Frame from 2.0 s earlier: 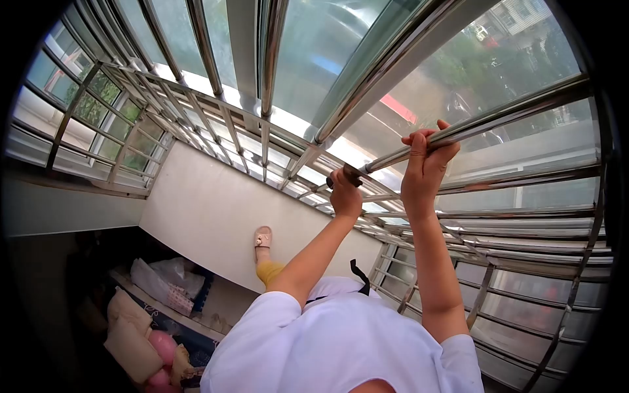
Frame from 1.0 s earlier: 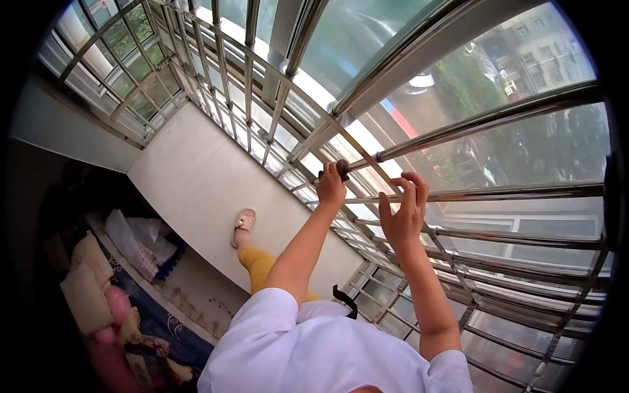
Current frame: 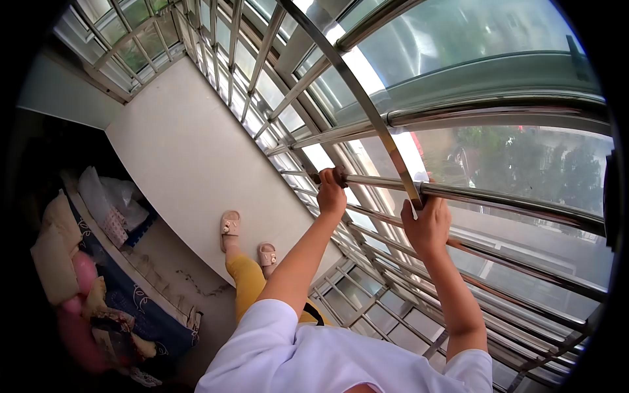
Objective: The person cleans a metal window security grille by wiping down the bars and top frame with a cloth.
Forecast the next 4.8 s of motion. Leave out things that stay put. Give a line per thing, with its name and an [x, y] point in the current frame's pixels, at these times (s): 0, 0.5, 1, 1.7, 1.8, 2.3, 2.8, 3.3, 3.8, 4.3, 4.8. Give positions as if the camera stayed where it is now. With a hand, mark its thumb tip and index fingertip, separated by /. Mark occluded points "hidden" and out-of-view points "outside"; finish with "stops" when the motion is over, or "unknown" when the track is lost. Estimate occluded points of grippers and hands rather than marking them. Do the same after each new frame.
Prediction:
dark brown cleaning cloth: [333, 178] [317, 174] [316, 175] [309, 143] [299, 146] [333, 136] [275, 129] [275, 116] [307, 85] [403, 238] [366, 212]
left hand: [340, 184]/[334, 169] [323, 183]/[315, 171] [320, 183]/[315, 172] [310, 153]/[302, 140] [301, 156]/[293, 144] [338, 147]/[330, 128] [283, 136]/[268, 127] [279, 123]/[269, 114] [320, 93]/[301, 72] [400, 244]/[404, 217] [367, 216]/[363, 202]
right hand: [409, 204]/[428, 176] [413, 206]/[433, 178] [413, 207]/[435, 180] [413, 209]/[434, 178] [412, 212]/[434, 183] [414, 209]/[434, 180] [415, 213]/[434, 183] [414, 212]/[433, 180] [410, 209]/[431, 180] [411, 206]/[425, 188] [406, 209]/[426, 191]

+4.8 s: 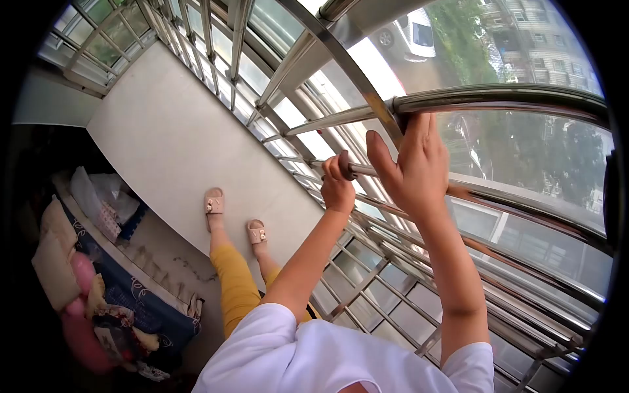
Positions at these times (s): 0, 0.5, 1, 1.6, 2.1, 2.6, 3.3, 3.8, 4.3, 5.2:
dark brown cleaning cloth: [344, 167] [316, 162] [354, 196] [273, 223] [367, 273] [371, 248] [387, 212] [362, 201] [341, 189] [414, 243]
left hand: [346, 172]/[338, 155] [320, 171]/[313, 156] [357, 199]/[344, 173] [278, 233]/[272, 193] [356, 287]/[390, 276] [555, 287]/[546, 283] [556, 297]/[542, 293] [493, 295]/[496, 282] [501, 289]/[489, 284] [502, 292]/[489, 285]
right hand: [374, 139]/[403, 112] [376, 136]/[401, 104] [380, 130]/[406, 117] [372, 144]/[431, 117] [367, 269]/[367, 251] [377, 250]/[375, 242] [382, 200]/[391, 218] [360, 190]/[364, 205] [333, 184]/[343, 193] [409, 233]/[416, 249]

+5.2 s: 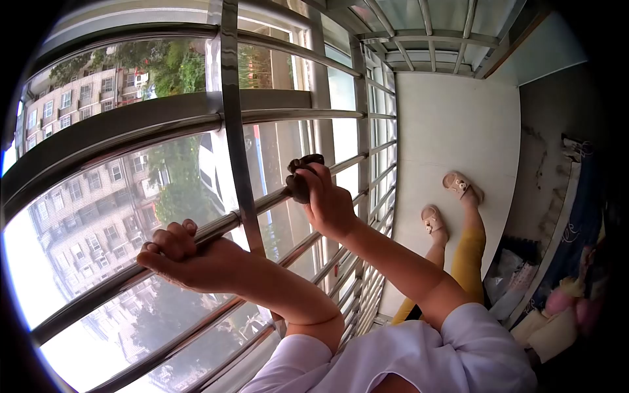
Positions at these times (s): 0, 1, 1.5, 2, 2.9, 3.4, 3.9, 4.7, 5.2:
dark brown cleaning cloth: [303, 178] [323, 167] [313, 154] [260, 111] [359, 113] [344, 115] [254, 35] [355, 75] [331, 65]
left hand: [135, 260]/[167, 258] [141, 264]/[171, 256] [215, 291]/[169, 314] [101, 124]/[133, 136] [105, 134]/[126, 128] [109, 127]/[127, 134] [111, 131]/[131, 133] [114, 136]/[126, 128] [110, 131]/[121, 125]
right hand: [305, 199]/[302, 171] [323, 185]/[323, 163] [308, 165]/[312, 125] [257, 137]/[261, 99] [355, 122]/[361, 105] [342, 122]/[347, 100] [252, 57]/[260, 21] [351, 80]/[360, 65] [329, 71]/[334, 53]

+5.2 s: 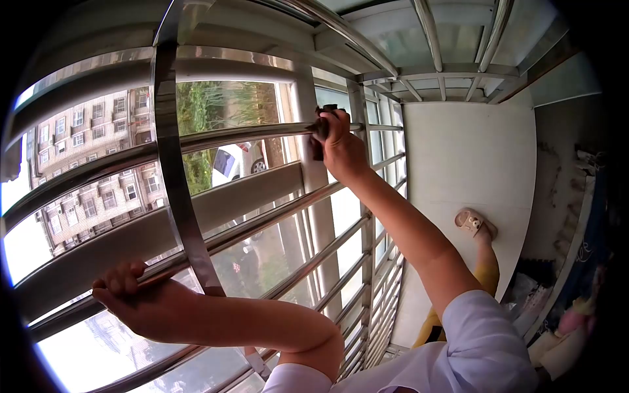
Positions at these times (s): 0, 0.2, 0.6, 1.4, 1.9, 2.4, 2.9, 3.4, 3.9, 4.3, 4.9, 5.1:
dark brown cleaning cloth: [322, 131] [355, 128] [262, 139] [324, 73] [340, 74] hidden outside hidden [172, 285] outside [194, 361] [214, 343]
left hand: [96, 292]/[103, 282] [97, 294]/[103, 283] [95, 292]/[108, 290] [107, 301]/[112, 288] [112, 293]/[117, 285] [166, 294]/[123, 288] outside outside outside outside outside outside
right hand: [321, 137]/[325, 115] [351, 134]/[356, 115] [258, 151]/[263, 119] [309, 81]/[337, 12] unknown

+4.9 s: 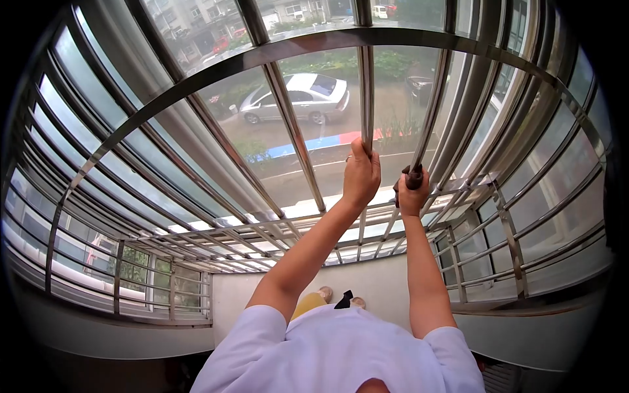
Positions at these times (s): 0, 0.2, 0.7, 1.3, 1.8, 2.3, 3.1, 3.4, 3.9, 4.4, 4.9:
dark brown cleaning cloth: [411, 180] [408, 187] [353, 254] [325, 206] [268, 269] [215, 280] [202, 284] [224, 301] [217, 296] [227, 300] [250, 287]
left hand: [375, 152]/[366, 144] [379, 163]/[367, 142] [298, 272]/[301, 263] [261, 302]/[264, 295] [249, 296]/[251, 288] [210, 282]/[194, 267] [209, 291]/[206, 285] [217, 306]/[213, 300] [210, 302]/[217, 291] [218, 304]/[221, 292] [240, 294]/[242, 282]
right hand: [407, 174]/[419, 165] [400, 184]/[414, 174] [346, 248]/[359, 234] [316, 204]/[335, 196] [274, 257]/[270, 248] [222, 269]/[213, 261] [212, 304]/[211, 281] [225, 295]/[225, 290] [217, 316]/[212, 311] [213, 252]/[211, 252] [181, 246]/[182, 246]

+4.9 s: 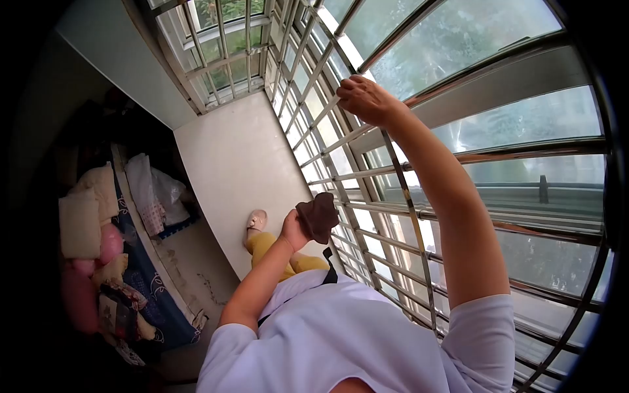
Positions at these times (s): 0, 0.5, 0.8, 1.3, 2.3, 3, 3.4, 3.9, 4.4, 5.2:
dark brown cleaning cloth: [318, 217] [318, 209] [356, 182] [355, 180] [367, 170] [357, 174] [330, 138] [325, 146] [323, 148] [332, 143]
left hand: [301, 207]/[318, 201] [302, 198]/[317, 194] [355, 178]/[357, 171] [356, 179]/[355, 172] [375, 180]/[366, 162] [362, 183]/[356, 166] [338, 146]/[328, 132] [327, 151]/[324, 143] [325, 153]/[322, 144] [335, 146]/[331, 138]

